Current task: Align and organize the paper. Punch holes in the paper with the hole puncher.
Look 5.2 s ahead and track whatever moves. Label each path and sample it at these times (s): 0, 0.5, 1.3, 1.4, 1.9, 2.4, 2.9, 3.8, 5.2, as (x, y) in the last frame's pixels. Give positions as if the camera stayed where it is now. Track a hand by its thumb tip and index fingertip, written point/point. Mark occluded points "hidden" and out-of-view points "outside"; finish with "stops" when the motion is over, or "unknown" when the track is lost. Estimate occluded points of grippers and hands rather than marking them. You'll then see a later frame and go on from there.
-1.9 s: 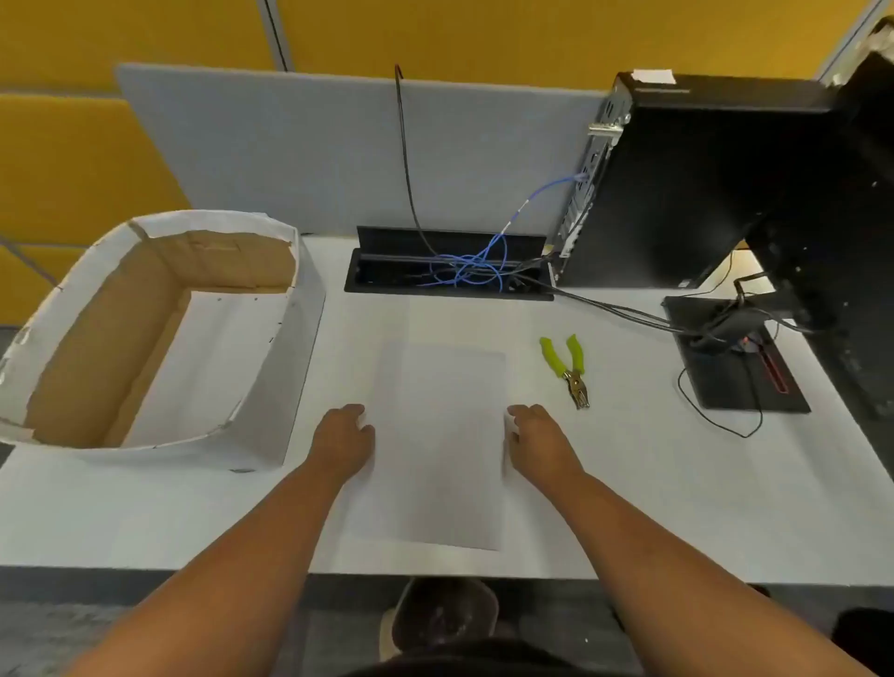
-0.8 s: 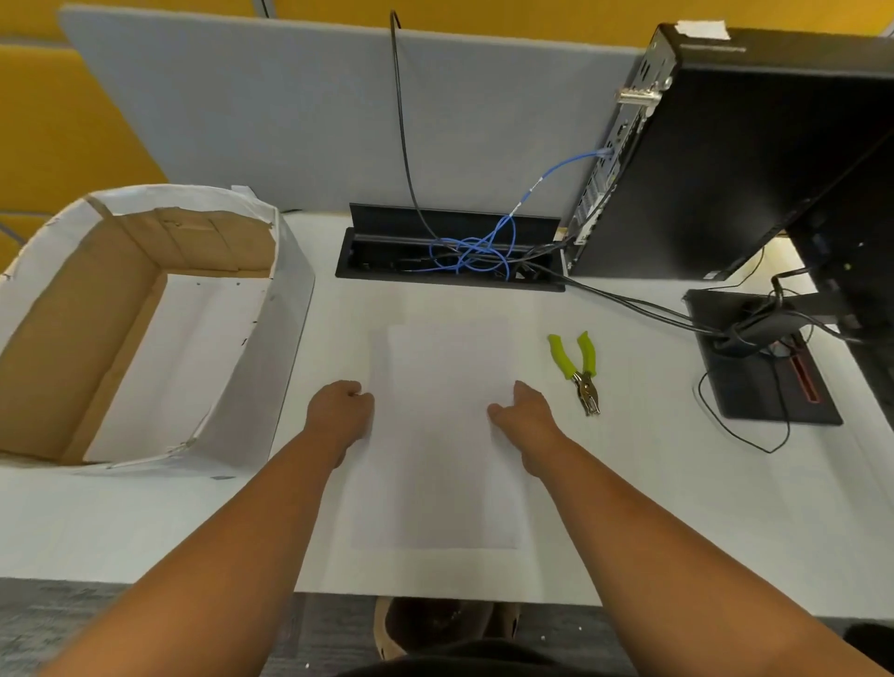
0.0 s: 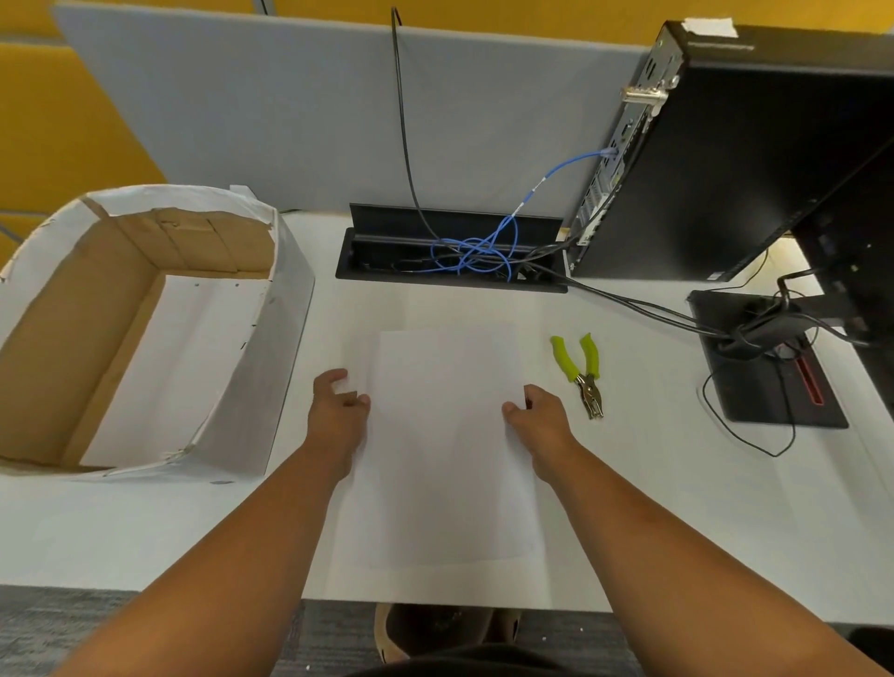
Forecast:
stack of white paper: (446, 441) (448, 438) (451, 434) (449, 436) (449, 441) (448, 417) (455, 301) (450, 332) (456, 445)
left hand: (363, 395)/(348, 373) (371, 397)/(354, 367) (383, 388)/(379, 396) (380, 388)/(381, 395) (379, 393)/(377, 382) (375, 391)/(364, 344) (369, 286)/(365, 257) (373, 302)/(352, 272) (393, 354)/(382, 341)
right hand: (510, 407)/(529, 410) (519, 403)/(536, 404) (517, 393)/(541, 403) (514, 394)/(540, 406) (516, 392)/(523, 378) (513, 373)/(530, 354) (521, 290)/(538, 262) (552, 257)/(561, 206) (532, 371)/(543, 383)

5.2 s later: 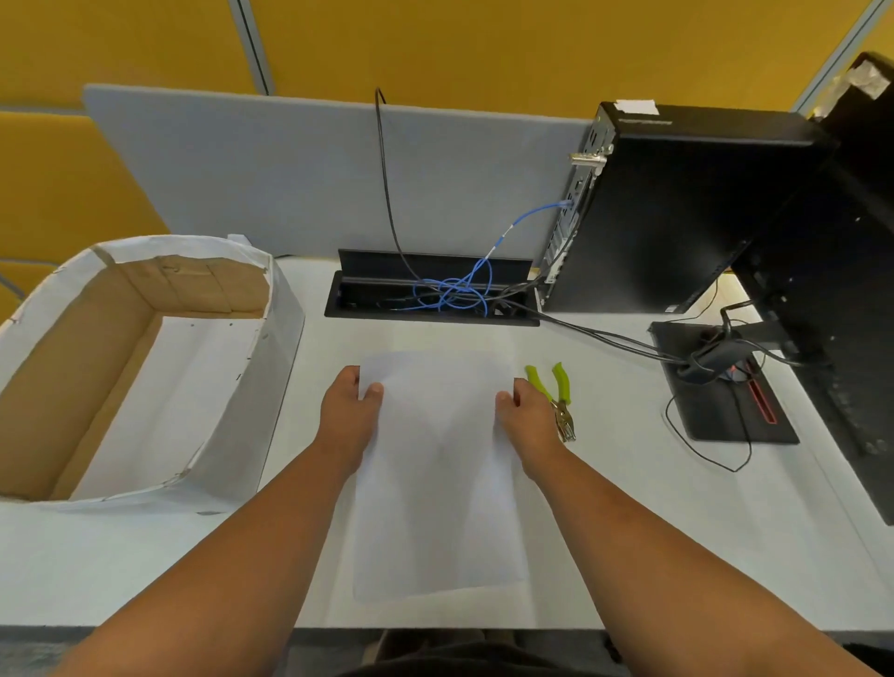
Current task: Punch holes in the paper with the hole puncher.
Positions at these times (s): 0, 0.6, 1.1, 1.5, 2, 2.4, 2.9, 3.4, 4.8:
stack of white paper: (437, 468) (438, 488) (436, 484) (435, 488) (431, 483) (429, 484) (427, 483) (423, 480) (429, 475)
green-handled hole puncher: (557, 403) (551, 389) (483, 356) (464, 348) (451, 334) (446, 332) (444, 333) (440, 331) (454, 356)
left hand: (377, 383)/(368, 372) (379, 403)/(375, 400) (383, 402)/(386, 399) (390, 401)/(393, 395) (393, 393)/(393, 389) (391, 392)/(389, 389) (386, 393)/(387, 389) (383, 389)/(381, 385) (383, 389)/(382, 382)
right hand: (507, 396)/(516, 407) (535, 402)/(545, 389) (492, 336)/(482, 334) (461, 337)/(462, 322) (460, 308)/(460, 298) (454, 305)/(459, 298) (463, 307)/(448, 306) (454, 312)/(447, 315) (442, 333)/(450, 332)

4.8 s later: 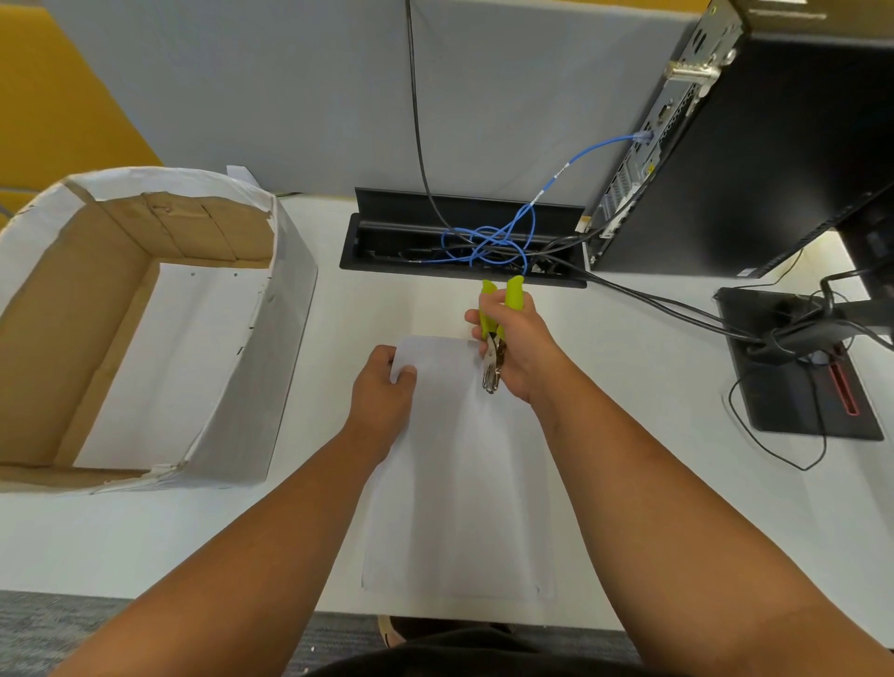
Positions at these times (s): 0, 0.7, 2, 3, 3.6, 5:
green-handled hole puncher: (496, 335) (451, 336) (505, 322) (484, 301) (475, 306) (464, 302)
right hand: (478, 300)/(486, 298) (447, 361)/(440, 302) (492, 285)/(491, 283) (482, 280)/(488, 276) (472, 286)/(483, 273) (464, 256)/(456, 263)

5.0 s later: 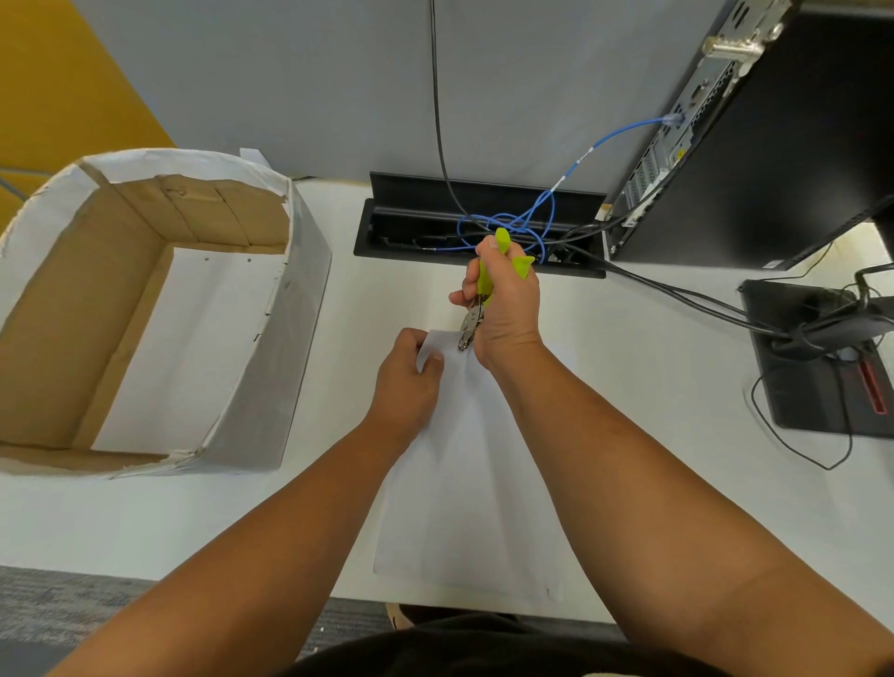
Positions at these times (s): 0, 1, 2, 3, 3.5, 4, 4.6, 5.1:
stack of white paper: (469, 455) (473, 461) (473, 460) (470, 471) (470, 471) (470, 475) (478, 481) (488, 485)
green-handled hole puncher: (483, 292) (484, 295) (483, 292) (485, 302) (490, 305) (486, 307) (516, 318) (527, 319)
left hand: (435, 347)/(433, 337) (438, 351)/(436, 342) (436, 349)/(434, 342) (435, 367)/(453, 352) (434, 366)/(451, 350) (427, 370)/(444, 354) (431, 378)/(445, 363) (434, 383)/(444, 368)
right hand: (484, 243)/(477, 251) (486, 245)/(477, 257) (487, 251)/(474, 255) (484, 268)/(473, 267) (495, 264)/(493, 263) (480, 278)/(477, 275) (523, 268)/(532, 264) (530, 270)/(527, 272)

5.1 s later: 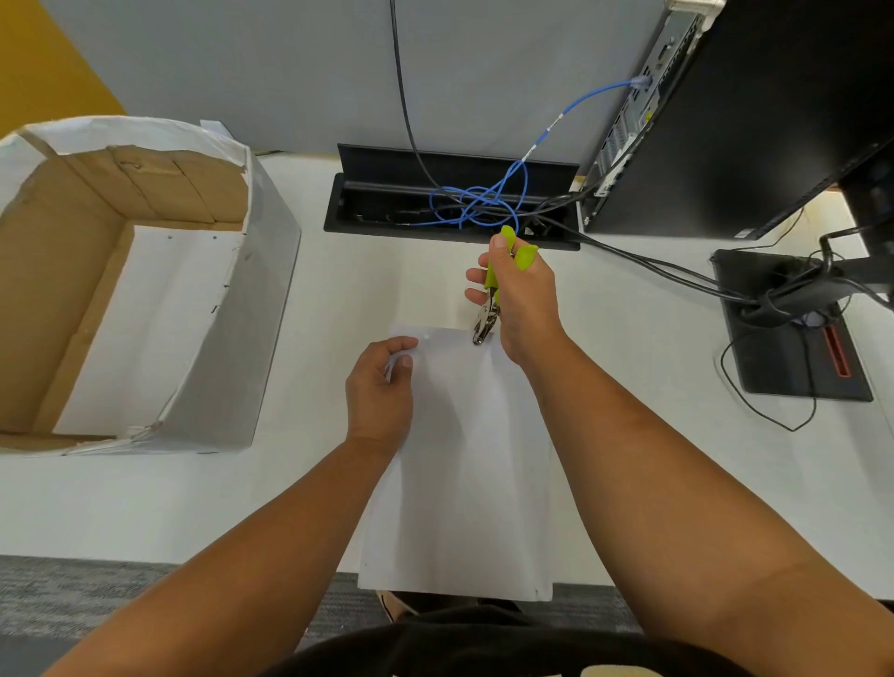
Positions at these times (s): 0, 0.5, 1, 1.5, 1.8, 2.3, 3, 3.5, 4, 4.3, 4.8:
stack of white paper: (460, 455) (460, 452) (460, 457) (463, 456) (463, 456) (463, 456) (468, 458) (464, 460) (466, 463) (465, 471) (468, 471)
green-handled hole puncher: (496, 288) (496, 289) (497, 291) (500, 288) (500, 287) (503, 286) (507, 291) (506, 290) (509, 295) (512, 305) (516, 304)
left hand: (405, 356)/(414, 340) (407, 353)/(415, 338) (406, 358)/(415, 342) (407, 357)/(416, 341) (408, 357)/(418, 341) (408, 357)/(417, 341) (411, 360)/(422, 343) (411, 360)/(421, 344) (414, 363)/(424, 347) (418, 371)/(430, 355) (419, 368)/(432, 353)
right hand: (498, 238)/(494, 239) (497, 235)/(490, 240) (500, 237)/(493, 241) (504, 235)/(496, 239) (505, 233)/(496, 238) (507, 231)/(500, 236) (512, 238)/(502, 243) (509, 237)/(499, 244) (513, 245)/(506, 258) (516, 258)/(512, 272) (520, 257)/(514, 272)

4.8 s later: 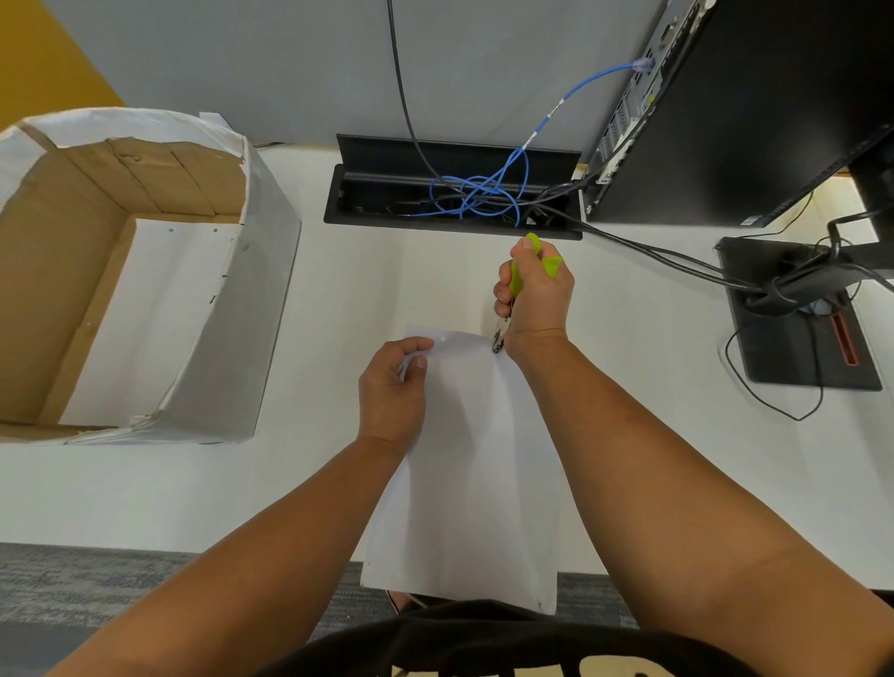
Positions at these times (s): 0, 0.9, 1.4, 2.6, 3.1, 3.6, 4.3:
right hand: (519, 245)/(514, 260) (525, 251)/(508, 253) (531, 247)/(513, 250) (524, 243)/(510, 259) (513, 247)/(513, 244) (543, 238)/(526, 245) (533, 240)/(519, 241)

